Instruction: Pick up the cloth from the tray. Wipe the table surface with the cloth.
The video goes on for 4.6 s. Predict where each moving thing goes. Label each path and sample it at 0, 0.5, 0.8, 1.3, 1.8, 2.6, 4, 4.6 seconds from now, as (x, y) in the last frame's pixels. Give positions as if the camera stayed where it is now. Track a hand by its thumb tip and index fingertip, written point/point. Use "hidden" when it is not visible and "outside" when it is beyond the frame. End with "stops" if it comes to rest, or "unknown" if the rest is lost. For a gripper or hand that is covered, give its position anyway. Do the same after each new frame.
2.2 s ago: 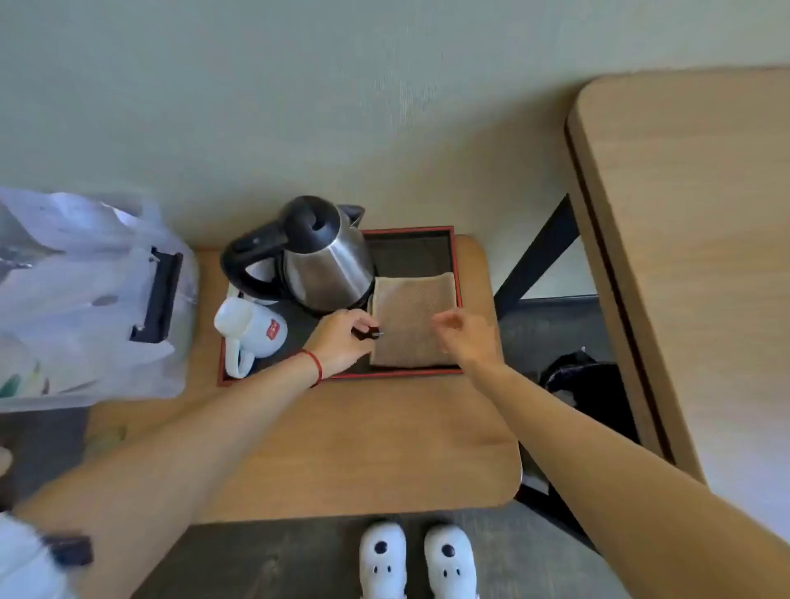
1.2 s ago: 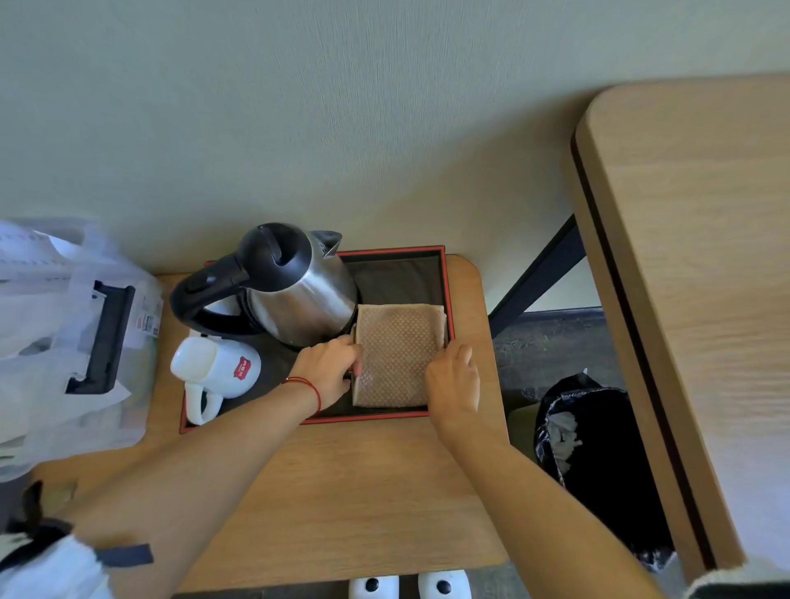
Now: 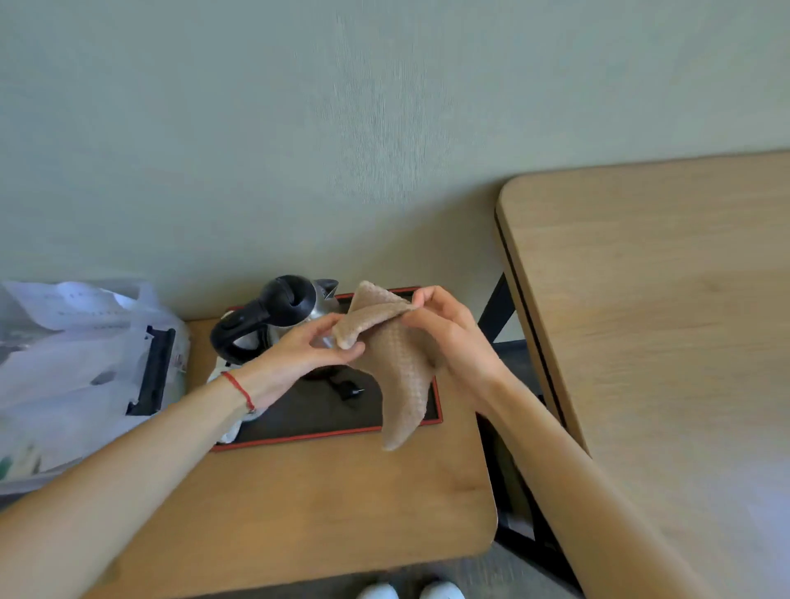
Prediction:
beige textured cloth: (393, 352) hidden hidden hidden hidden outside outside outside

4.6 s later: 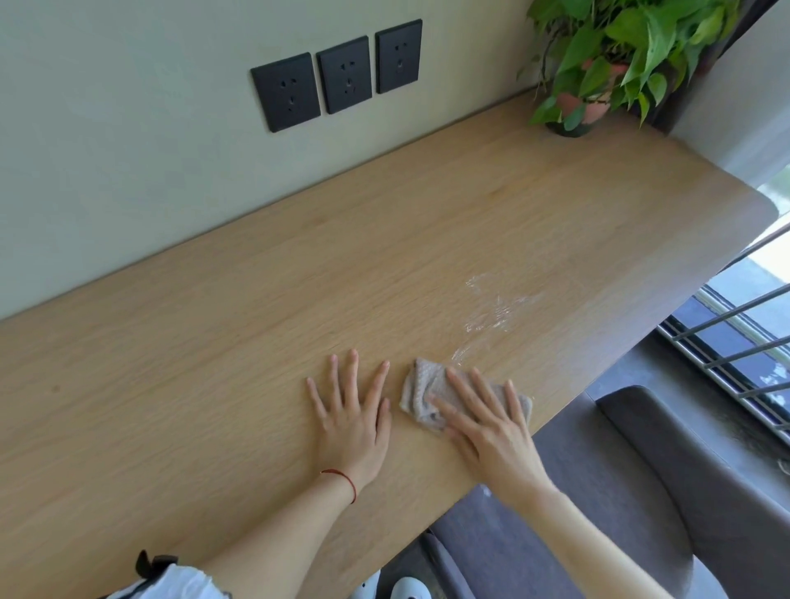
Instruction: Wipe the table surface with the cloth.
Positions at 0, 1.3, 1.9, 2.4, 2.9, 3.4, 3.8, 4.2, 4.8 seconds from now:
beige textured cloth: (459, 401) (499, 316) (455, 382) (426, 315) (539, 365) (521, 308) (433, 340) (536, 282) (492, 275)
left hand: (386, 398)/(382, 359) (387, 401)/(381, 367) (386, 401)/(380, 372) (386, 399)/(380, 365) (383, 399)/(379, 365) (380, 400)/(380, 369) (381, 401)/(380, 371) (382, 399)/(381, 367) (365, 394)/(345, 360)
right hand: (450, 431)/(435, 393) (502, 338)/(492, 306) (455, 408)/(433, 377) (421, 335)/(403, 311) (539, 394)/(529, 357) (507, 318)/(512, 292) (421, 365)/(413, 337) (512, 286)/(517, 269) (470, 278)/(468, 259)

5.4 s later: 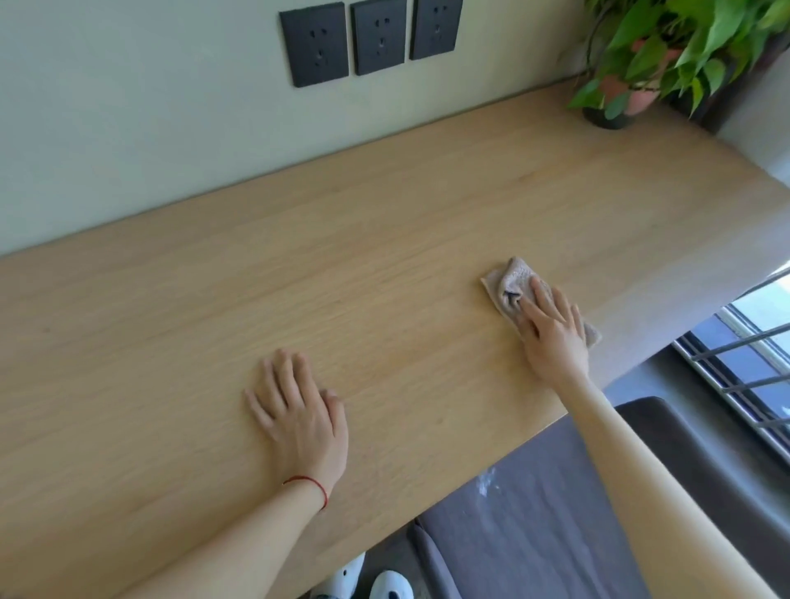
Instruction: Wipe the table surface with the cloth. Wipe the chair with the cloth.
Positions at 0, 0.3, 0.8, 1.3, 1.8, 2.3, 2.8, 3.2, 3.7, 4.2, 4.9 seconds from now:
beige textured cloth: (531, 301) (421, 443) (498, 308) (510, 351) (475, 446) (590, 560) (563, 552) (529, 485) (507, 468) (499, 469) (508, 514)
left hand: (325, 393)/(300, 366) (324, 395)/(299, 364) (331, 397)/(300, 364) (330, 399)/(300, 363) (325, 410)/(303, 376) outside (464, 587)/(458, 571) (453, 592)/(459, 568) stops
right hand: (520, 310)/(517, 291) (415, 478)/(388, 435) (477, 318)/(470, 289) (488, 363)/(494, 334) (481, 468)/(456, 434) (609, 544)/(601, 537) (563, 539)/(573, 543) (541, 498)/(535, 487) (529, 476)/(511, 457) (510, 476)/(495, 459) (505, 519)/(483, 502)

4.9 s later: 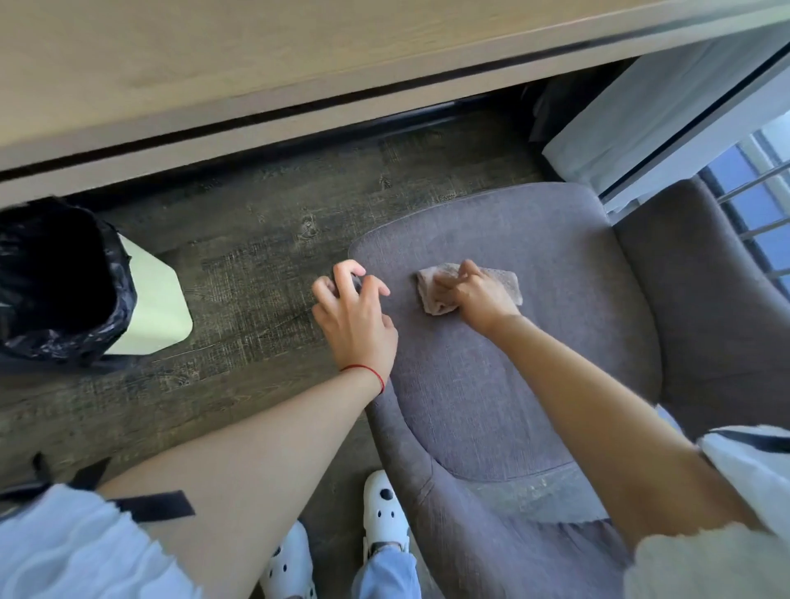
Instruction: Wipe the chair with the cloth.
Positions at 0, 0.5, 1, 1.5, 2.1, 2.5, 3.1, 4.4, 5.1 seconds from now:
beige textured cloth: (459, 288) (479, 269) (459, 243) (450, 269) (532, 284) hidden outside outside outside
left hand: (371, 321)/(382, 298) (371, 322)/(382, 300) (372, 322)/(382, 298) (373, 319)/(379, 295) (386, 321)/(373, 292) outside/(710, 586) outside outside outside
right hand: (454, 291)/(433, 275) (487, 273)/(474, 264) (471, 253)/(456, 236) (470, 282)/(438, 264) (558, 271)/(531, 236) unknown

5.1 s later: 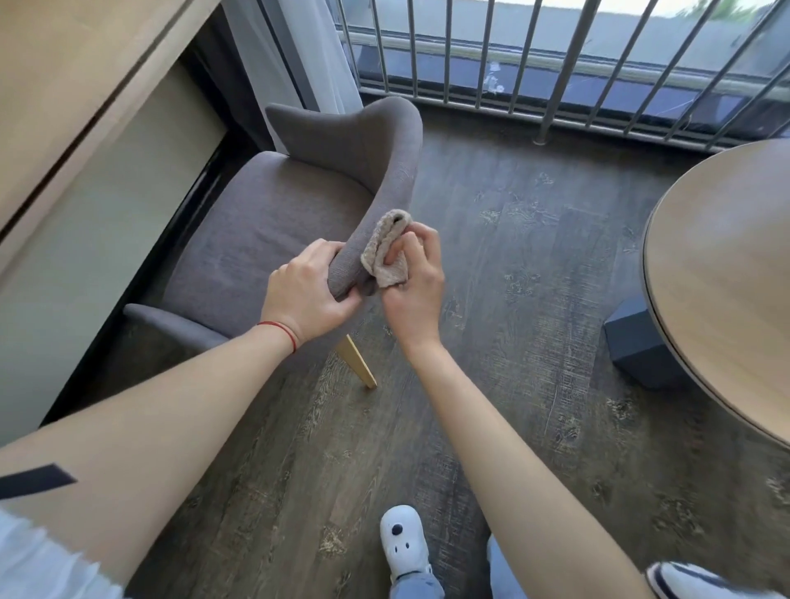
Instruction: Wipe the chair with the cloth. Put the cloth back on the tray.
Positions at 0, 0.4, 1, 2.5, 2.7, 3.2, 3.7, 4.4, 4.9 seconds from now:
beige textured cloth: (386, 249) (389, 242) (410, 238) (410, 214) (417, 227) outside hidden hidden hidden
left hand: (362, 284)/(350, 251) (360, 282)/(351, 251) (353, 284)/(349, 249) (352, 283)/(348, 247) (355, 278)/(344, 264) outside unknown
right hand: (389, 267)/(389, 265) (391, 260)/(389, 259) (428, 271)/(410, 243) (408, 244)/(405, 229) (425, 244)/(429, 237) outside unknown

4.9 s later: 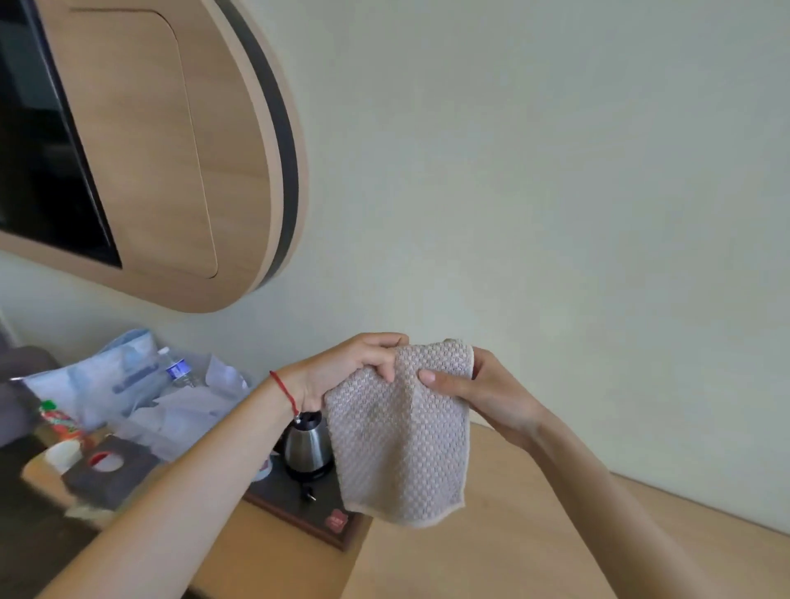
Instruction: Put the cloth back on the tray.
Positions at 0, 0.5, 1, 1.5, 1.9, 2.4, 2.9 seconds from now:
beige textured cloth: (400, 432) (304, 315) (297, 315) (306, 314) (323, 325) (337, 368) (341, 446)
left hand: (394, 380)/(406, 371) (260, 308)/(271, 316) (272, 284)/(286, 299) (279, 268)/(301, 290) (305, 284)/(308, 296) (328, 359)/(336, 337) (327, 444)/(344, 415)
right hand: (417, 377)/(417, 366) (306, 281)/(327, 290) (320, 286)/(328, 291) (332, 293)/(336, 293) (350, 303)/(350, 305) (371, 352)/(383, 352) (359, 454)/(360, 443)

